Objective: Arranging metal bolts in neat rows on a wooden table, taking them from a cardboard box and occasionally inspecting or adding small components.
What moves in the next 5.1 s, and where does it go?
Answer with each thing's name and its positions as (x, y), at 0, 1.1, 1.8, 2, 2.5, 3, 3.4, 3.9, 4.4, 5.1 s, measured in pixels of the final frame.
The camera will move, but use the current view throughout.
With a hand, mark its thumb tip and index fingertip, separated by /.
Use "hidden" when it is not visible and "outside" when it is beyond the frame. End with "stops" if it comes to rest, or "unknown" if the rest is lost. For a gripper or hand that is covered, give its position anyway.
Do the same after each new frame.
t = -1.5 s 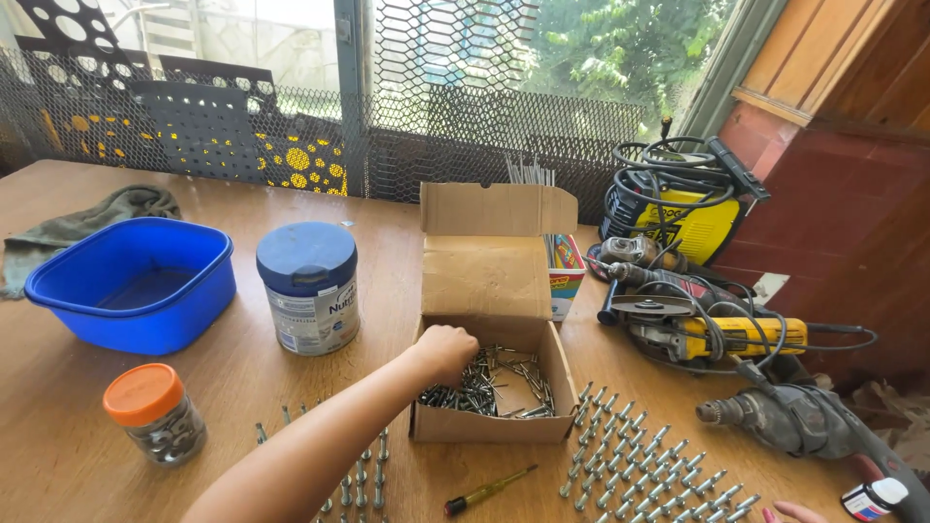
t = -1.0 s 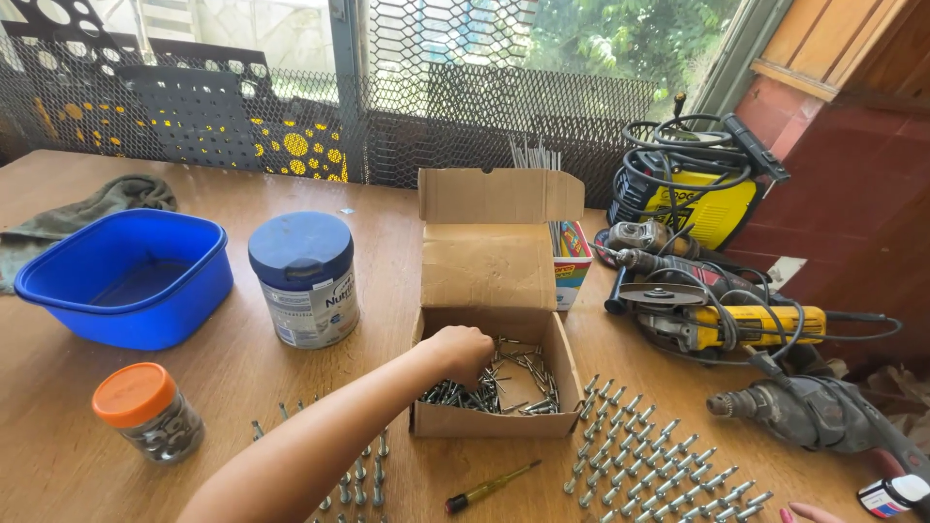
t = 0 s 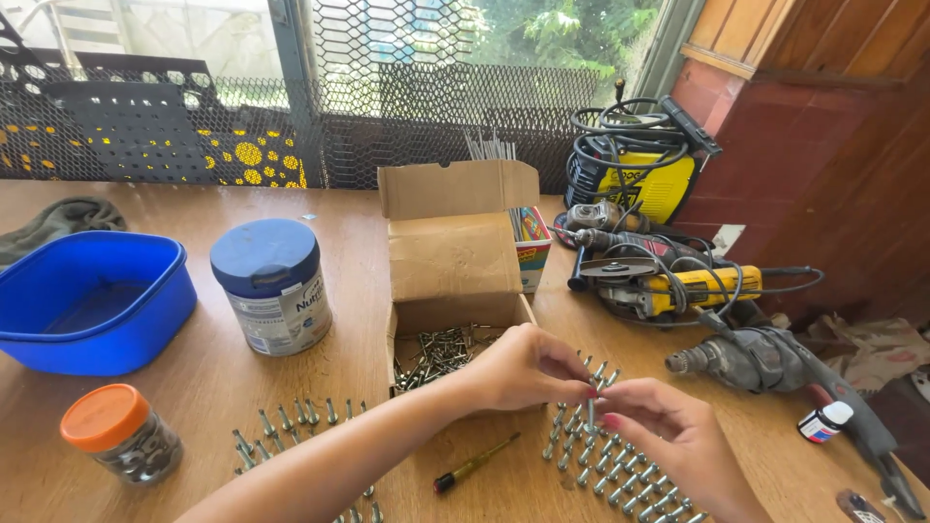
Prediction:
silver metal bolt: (591, 413) (604, 421) (602, 425) (599, 425) (593, 423) (481, 472) outside outside stops
silver metal bolt: hidden hidden hidden hidden hidden (400, 408) (333, 440) hidden hidden (369, 448)
left hand: (589, 394)/(591, 389) (434, 329)/(439, 333) (426, 346)/(431, 348) (430, 361)/(432, 351) (437, 340)/(439, 331) (404, 387)/(405, 378) (330, 424)/(334, 413) (325, 432)/(331, 420) (328, 430)/(335, 420) (351, 438)/(354, 431)
right hand: (608, 423)/(599, 398) (614, 434)/(604, 398) (610, 437)/(602, 402) (609, 437)/(598, 402) (602, 437)/(593, 399) (486, 471)/(473, 435) outside outside outside (409, 433)/(395, 412)

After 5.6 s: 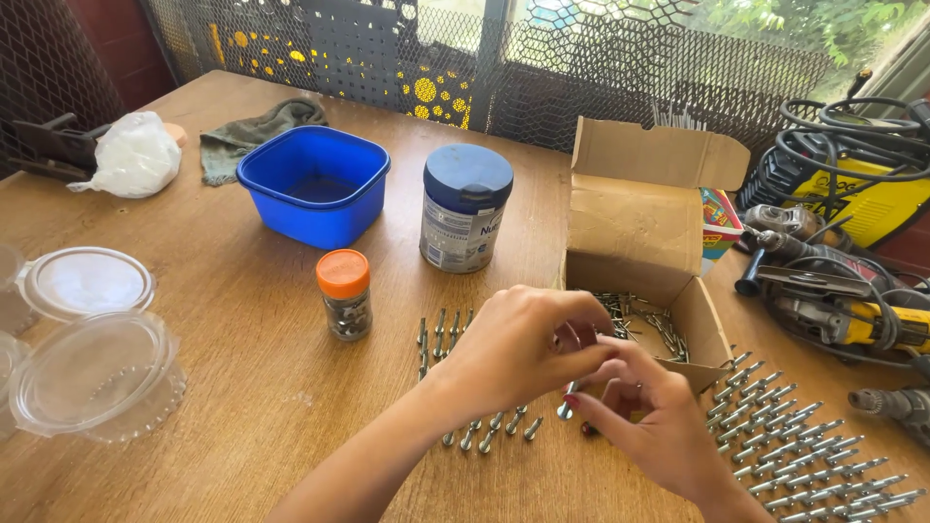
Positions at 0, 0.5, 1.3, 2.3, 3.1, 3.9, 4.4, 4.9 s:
silver metal bolt: (568, 401) (511, 451) (504, 457) hidden hidden (494, 453) stops
silver metal bolt: hidden hidden hidden hidden hidden (643, 314) (622, 360) (543, 456)
left hand: (609, 351)/(601, 342) (603, 342)/(596, 331) (603, 351)/(597, 343) (585, 327)/(581, 324) (590, 338)/(580, 336) (588, 340)/(584, 338) (586, 374)/(598, 364) (600, 351)/(591, 317)
right hand: (573, 406)/(579, 356) (513, 450)/(512, 449) (514, 457)/(503, 451) (582, 301)/(592, 290) (568, 314)/(587, 305) (643, 327)/(633, 328) (633, 360)/(625, 341) (551, 450)/(548, 444)

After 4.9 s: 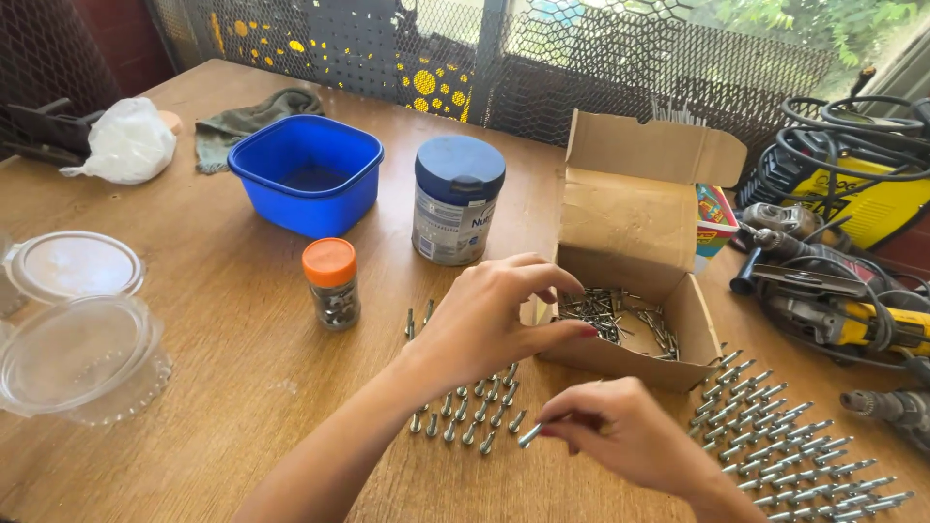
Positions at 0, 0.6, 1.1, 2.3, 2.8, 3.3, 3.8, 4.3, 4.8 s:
silver metal bolt: (530, 434) (507, 440) (536, 406) hidden hidden hidden hidden hidden hidden
silver metal bolt: hidden hidden hidden hidden (596, 294) (711, 372) outside (880, 514) (876, 507)
left hand: (588, 333)/(581, 301) (587, 329)/(581, 304) (573, 306)/(563, 287) (565, 303)/(556, 286) (574, 316)/(568, 301) (562, 338)/(563, 313) (555, 336)/(556, 318) (526, 353)/(532, 325) (555, 352)/(554, 327)
right hand: (541, 432)/(539, 427) (509, 439)/(506, 437) (637, 341)/(622, 338) (590, 285)/(597, 290) (608, 276)/(614, 285) (719, 370)/(694, 365) outside (888, 519)/(882, 519) (884, 516)/(884, 517)

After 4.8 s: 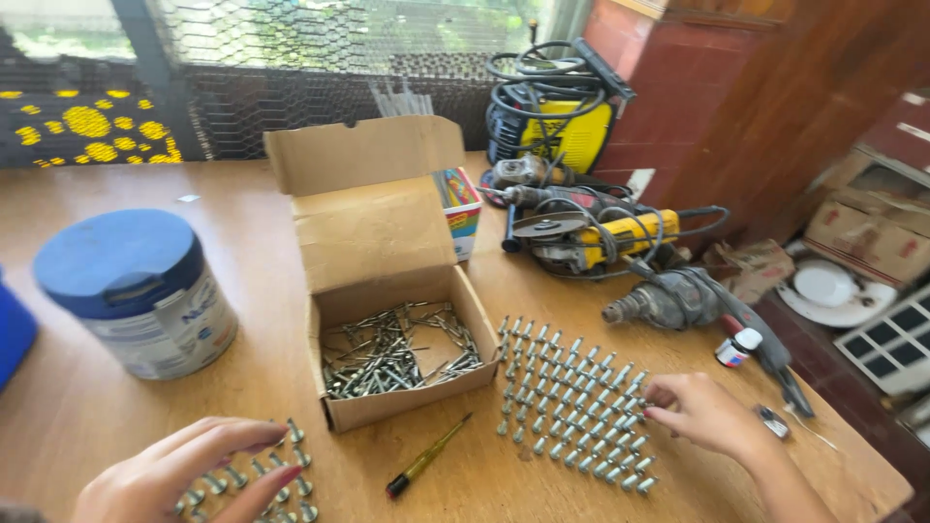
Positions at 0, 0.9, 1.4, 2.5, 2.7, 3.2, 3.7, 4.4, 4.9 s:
silver metal bolt: hidden hidden hidden (556, 392) (578, 395) (667, 352) (670, 379) (673, 414) (649, 429)
left hand: (300, 470)/(287, 440) (360, 341)/(363, 342) (379, 346)/(368, 329) (563, 392)/(554, 381) (585, 397)/(574, 386) (441, 321)/(439, 310) (381, 404)/(378, 344) (367, 368)/(356, 362) (379, 361)/(365, 358)
right hand: (646, 411)/(646, 410) (552, 380)/(554, 363) (530, 390)/(531, 378) (558, 432)/(550, 403) (569, 422)/(566, 400) (674, 363)/(669, 352) (653, 358)/(654, 356) (682, 414)/(678, 418) (659, 430)/(654, 431)

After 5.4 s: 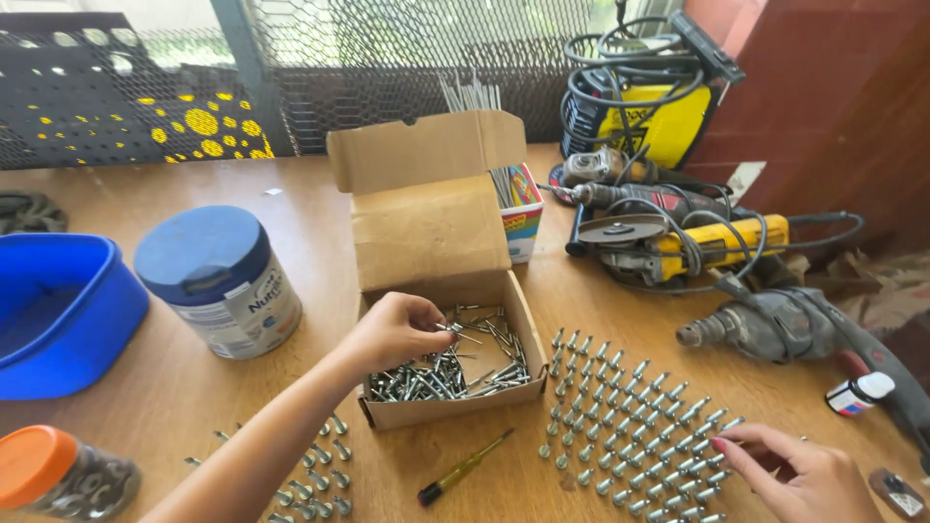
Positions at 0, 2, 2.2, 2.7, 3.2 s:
silver metal bolt: hidden (447, 330) (487, 330) (640, 458) (652, 460)
left hand: (449, 338)/(442, 342) (429, 346)/(436, 344) (462, 350)/(471, 342) (599, 465)/(602, 457) (576, 444)/(591, 437)
right hand: (724, 453)/(721, 446) (658, 444)/(657, 449) (659, 452)/(657, 454) (660, 474)/(646, 445) (684, 472)/(676, 459)

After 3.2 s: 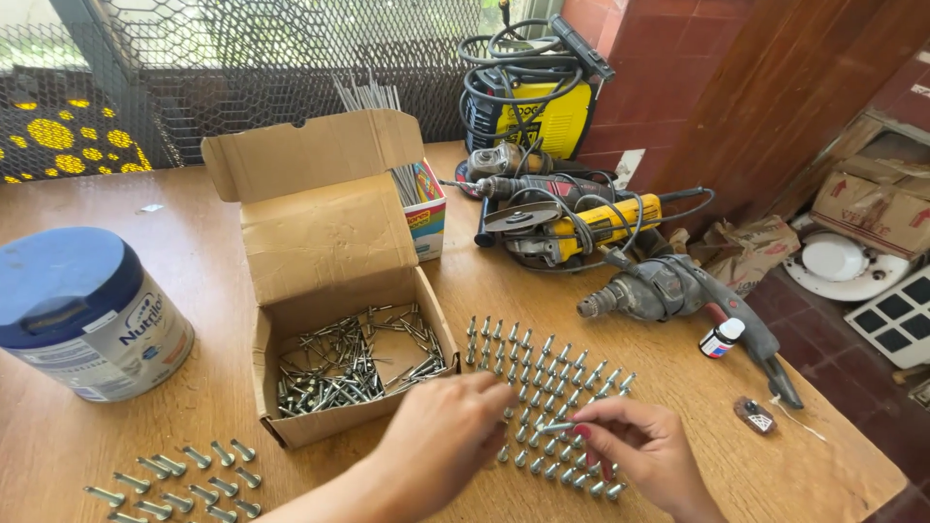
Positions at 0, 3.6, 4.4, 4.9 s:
silver metal bolt: (557, 427) (521, 376) (637, 378) (653, 466)
left hand: (486, 426)/(499, 416) (377, 359)/(391, 343) (318, 386)/(315, 385) (314, 379)/(316, 386)
right hand: (583, 433)/(577, 422) (525, 407)/(516, 389) (657, 401)/(646, 391) (660, 467)/(654, 470)

